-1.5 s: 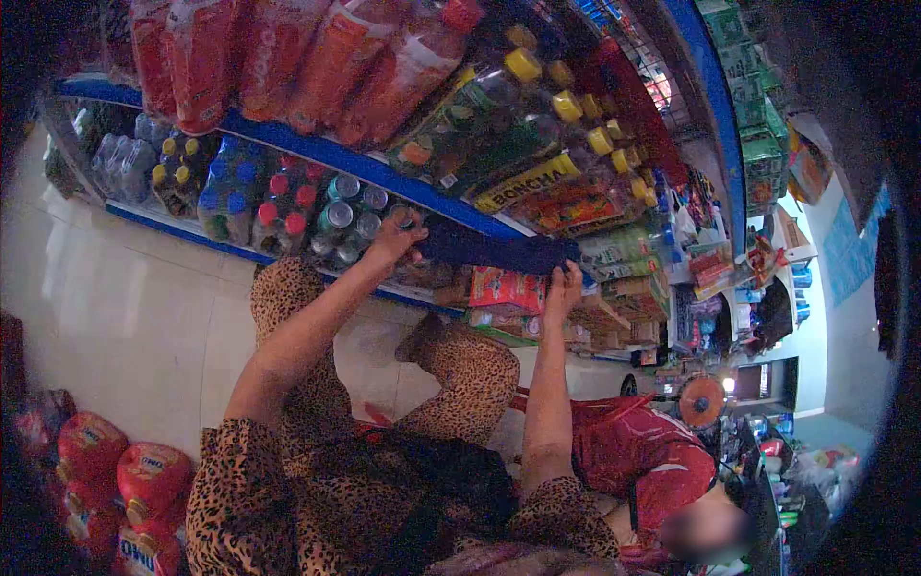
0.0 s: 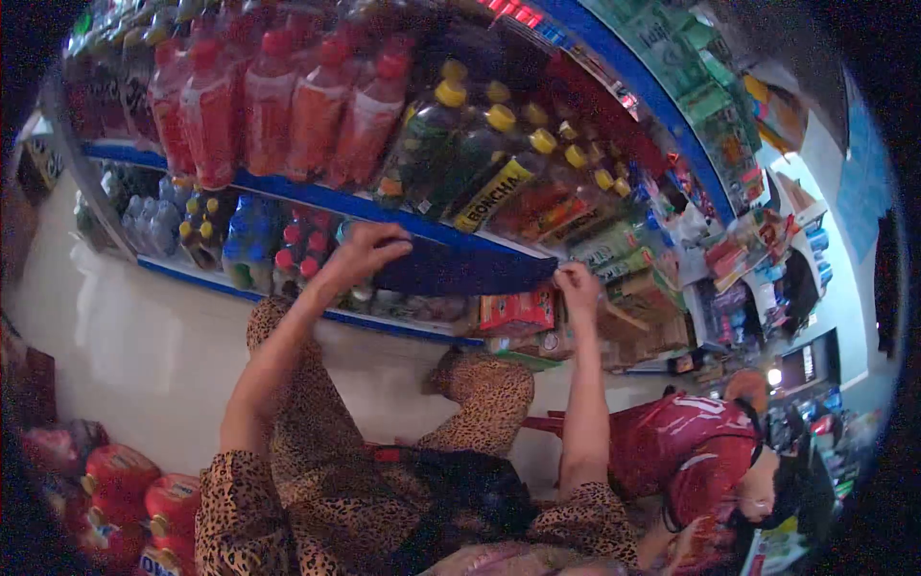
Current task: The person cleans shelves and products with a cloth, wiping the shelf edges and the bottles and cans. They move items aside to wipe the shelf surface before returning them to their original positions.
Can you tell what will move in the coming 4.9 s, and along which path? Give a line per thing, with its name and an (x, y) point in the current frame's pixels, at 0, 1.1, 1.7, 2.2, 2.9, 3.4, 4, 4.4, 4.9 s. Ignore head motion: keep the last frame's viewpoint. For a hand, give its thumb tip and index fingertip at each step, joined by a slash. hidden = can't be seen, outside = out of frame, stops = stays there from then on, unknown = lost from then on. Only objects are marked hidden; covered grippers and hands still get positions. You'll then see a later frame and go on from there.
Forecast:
dark blue cloth: (466, 271) (550, 189) (540, 172) (550, 181) (575, 150) (582, 163) (560, 127) (554, 132) (552, 142)
left hand: (405, 251)/(404, 241) (568, 169)/(575, 140) (553, 149)/(555, 134) (553, 175)/(576, 140) (566, 74)/(555, 61) (551, 69)/(541, 57) (498, 48)/(493, 31) (473, 43)/(460, 28) (524, 154)/(544, 110)
right hand: (556, 273)/(558, 270) (591, 173)/(597, 150) (593, 174)/(598, 158) (589, 174)/(596, 161) (635, 198)/(643, 186) (649, 200)/(649, 180) (635, 164)/(640, 148) (616, 198)/(622, 189) (581, 185)/(606, 146)

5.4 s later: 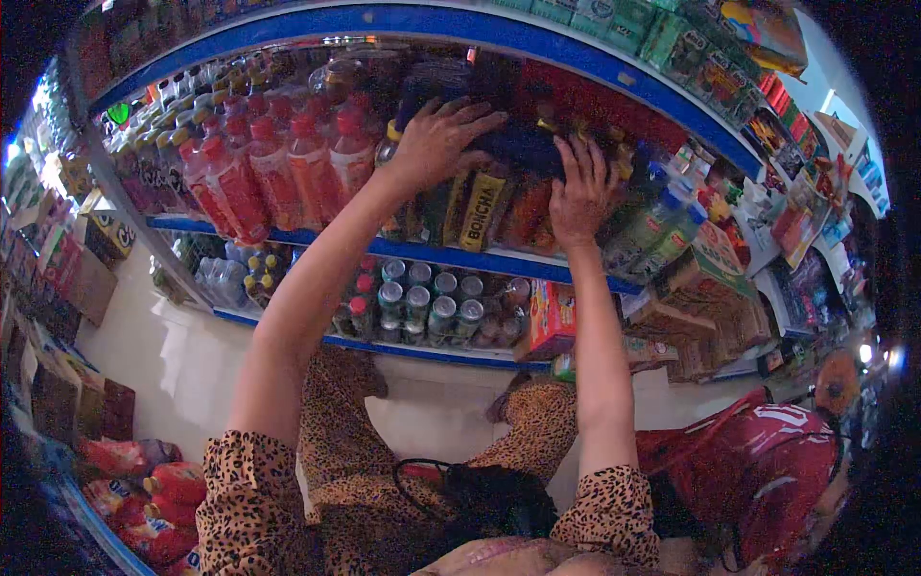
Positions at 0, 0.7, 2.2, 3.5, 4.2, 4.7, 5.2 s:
dark blue cloth: (507, 144) (529, 150) (648, 176) stops
left hand: (487, 159)/(504, 115) (477, 155)/(514, 118) (615, 192)/(634, 159) (621, 170)/(623, 154) (611, 176)/(620, 156) (621, 186)/(622, 164) (621, 174)/(622, 160)
right hand: (561, 179)/(562, 140) (594, 187)/(581, 155) (678, 189)/(688, 182) (682, 193)/(691, 187) (675, 195)/(685, 180) (675, 201)/(686, 187) (668, 199)/(687, 183)

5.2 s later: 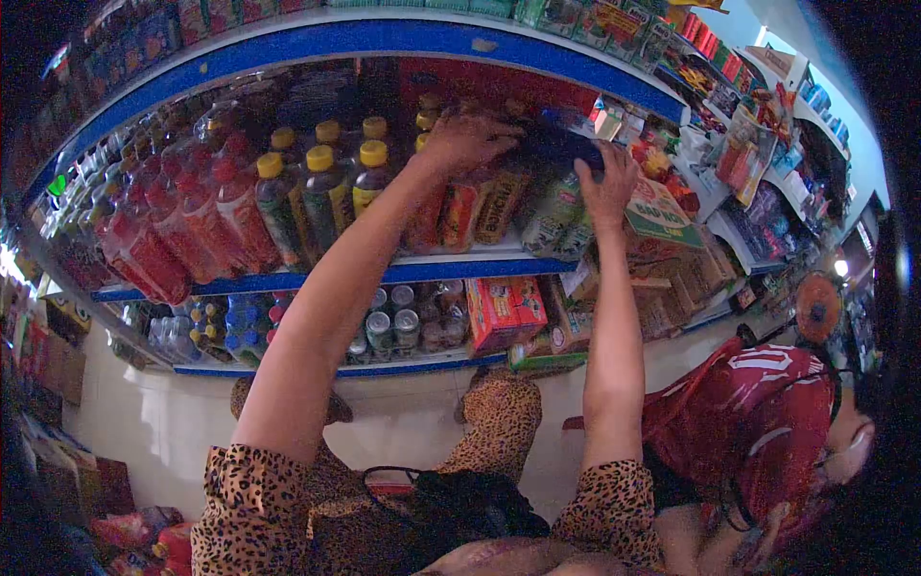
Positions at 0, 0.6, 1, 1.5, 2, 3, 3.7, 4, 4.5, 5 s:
dark blue cloth: (550, 145) (546, 147) (548, 141) (545, 137) (546, 141) (537, 128) (524, 127) (519, 129) (527, 132) (525, 135)
left hand: (514, 148)/(516, 133) (510, 169)/(518, 133) (507, 158)/(522, 129) (497, 141)/(503, 115) (498, 147)/(513, 121) (488, 115)/(480, 93) (487, 132)/(472, 88) (469, 142)/(465, 85) (472, 120)/(465, 73) (460, 107)/(474, 91)
right hand: (578, 163)/(597, 141) (578, 165)/(591, 144) (594, 157)/(605, 144) (592, 158)/(603, 146) (592, 165)/(601, 147) (601, 161)/(610, 147) (601, 159)/(610, 147) (606, 153)/(610, 142) (615, 144)/(621, 138) (611, 162)/(608, 140)

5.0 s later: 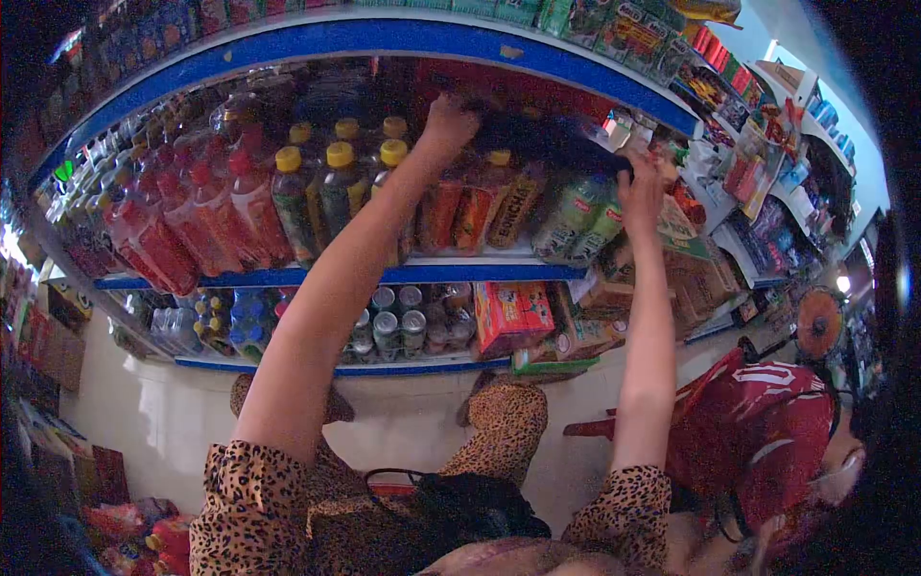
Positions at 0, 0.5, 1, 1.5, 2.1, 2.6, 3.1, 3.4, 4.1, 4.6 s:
dark blue cloth: (544, 143) (564, 155) (567, 155) (570, 162) (568, 170) (563, 182) (562, 191) (564, 197) (561, 214) (550, 236)
left hand: (482, 111)/(495, 97) (515, 154)/(505, 130) (516, 167)/(548, 139) (514, 165)/(542, 141) (514, 194)/(538, 162) (518, 226)/(531, 189) (521, 231)/(530, 201) (518, 241)/(530, 208) (504, 267)/(525, 230) (490, 281)/(509, 249)
right hand: (626, 172)/(623, 150) (611, 187)/(624, 163) (617, 186)/(625, 157) (609, 194)/(622, 163) (605, 210)/(622, 179) (601, 229)/(618, 194) (600, 242)/(616, 206) (597, 253)/(612, 216) (596, 263)/(608, 229) (585, 281)/(595, 249)

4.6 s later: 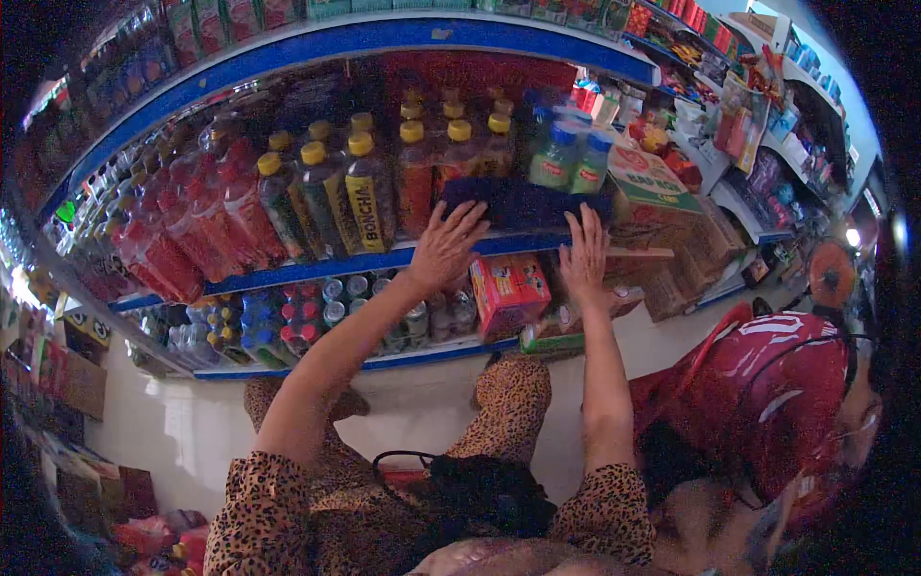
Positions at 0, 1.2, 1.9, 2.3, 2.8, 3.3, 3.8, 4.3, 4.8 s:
dark blue cloth: (525, 204) (510, 234) (520, 241) (515, 253) (484, 302) (467, 296) (458, 302) (433, 310) (436, 309)
left hand: (473, 256)/(486, 222) (463, 269)/(474, 242) (465, 246)/(472, 231) (463, 255)/(467, 248) (442, 294)/(442, 287) (414, 287)/(428, 286) (410, 308)/(418, 303) (383, 300)/(392, 299) (383, 305)/(393, 297)
right hand: (568, 246)/(572, 212) (545, 264)/(555, 247) (556, 258)/(570, 240) (556, 267)/(563, 258) (534, 295)/(538, 286) (512, 298)/(516, 282) (499, 309)/(502, 285) (488, 305)/(496, 294) (483, 297)/(486, 289)

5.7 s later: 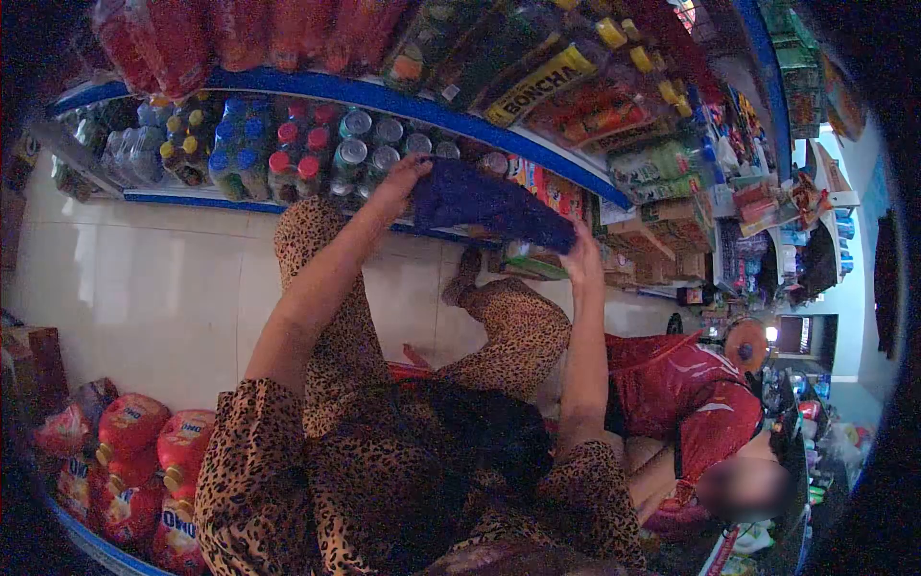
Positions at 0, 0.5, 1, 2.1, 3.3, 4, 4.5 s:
dark blue cloth: (489, 204) (491, 208) (505, 211) (523, 226) (488, 208) (482, 202) (436, 195)
left hand: (432, 163)/(435, 157) (435, 165)/(438, 160) (435, 174)/(440, 170) (462, 218)/(464, 220) (432, 173)/(438, 157) (411, 165)/(423, 149) (362, 158)/(367, 149)
right hand: (574, 225)/(567, 212) (560, 227)/(566, 215) (589, 221)/(590, 215) (607, 207)/(604, 197) (576, 223)/(588, 209) (561, 230)/(569, 211) (522, 220)/(523, 205)

